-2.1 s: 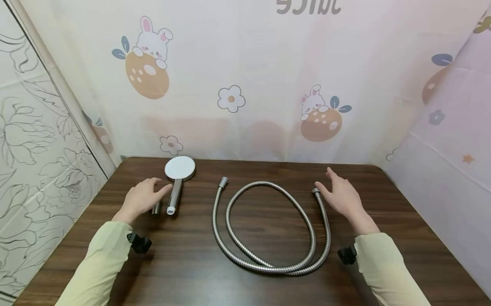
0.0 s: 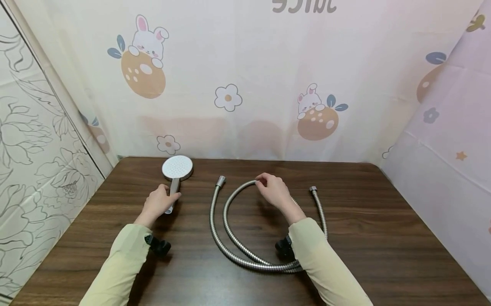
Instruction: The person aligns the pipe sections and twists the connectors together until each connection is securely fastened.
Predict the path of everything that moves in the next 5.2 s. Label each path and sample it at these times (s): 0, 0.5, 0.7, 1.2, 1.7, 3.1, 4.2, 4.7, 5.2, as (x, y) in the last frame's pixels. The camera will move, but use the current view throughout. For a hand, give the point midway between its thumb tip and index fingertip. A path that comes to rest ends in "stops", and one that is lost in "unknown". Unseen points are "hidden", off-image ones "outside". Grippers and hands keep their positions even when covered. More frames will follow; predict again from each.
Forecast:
left hand: (179, 192) (180, 193) (180, 193) (181, 192) (187, 193) (184, 191) (189, 187) stops
right hand: (263, 181) (251, 182) (246, 181) (237, 182) (232, 186) (225, 190) (221, 180) (219, 177) (220, 175)

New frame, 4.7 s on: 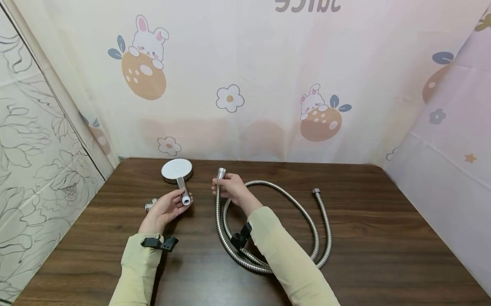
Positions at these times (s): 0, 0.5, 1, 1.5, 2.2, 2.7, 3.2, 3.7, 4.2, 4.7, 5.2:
chrome shower head with white face: (180, 178) (184, 178) (187, 172) (187, 163) (185, 154) (181, 147) (177, 140) (177, 135) (177, 130) (175, 128) (177, 126)
left hand: (191, 190) (193, 189) (194, 183) (196, 178) (196, 170) (195, 163) (193, 158) (194, 155) (196, 153) stops
right hand: (222, 179) (223, 177) (221, 179) (219, 184) (217, 188) (215, 192) (212, 196) (207, 196) (207, 193) (208, 192) (211, 189)

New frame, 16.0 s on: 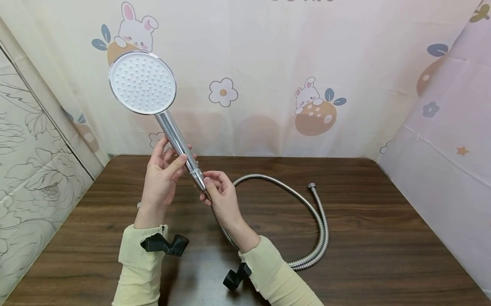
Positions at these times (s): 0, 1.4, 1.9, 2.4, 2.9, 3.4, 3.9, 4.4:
right hand: (209, 177) (208, 180) (208, 182) (206, 185) (206, 184) (209, 179) (205, 186) (206, 183)

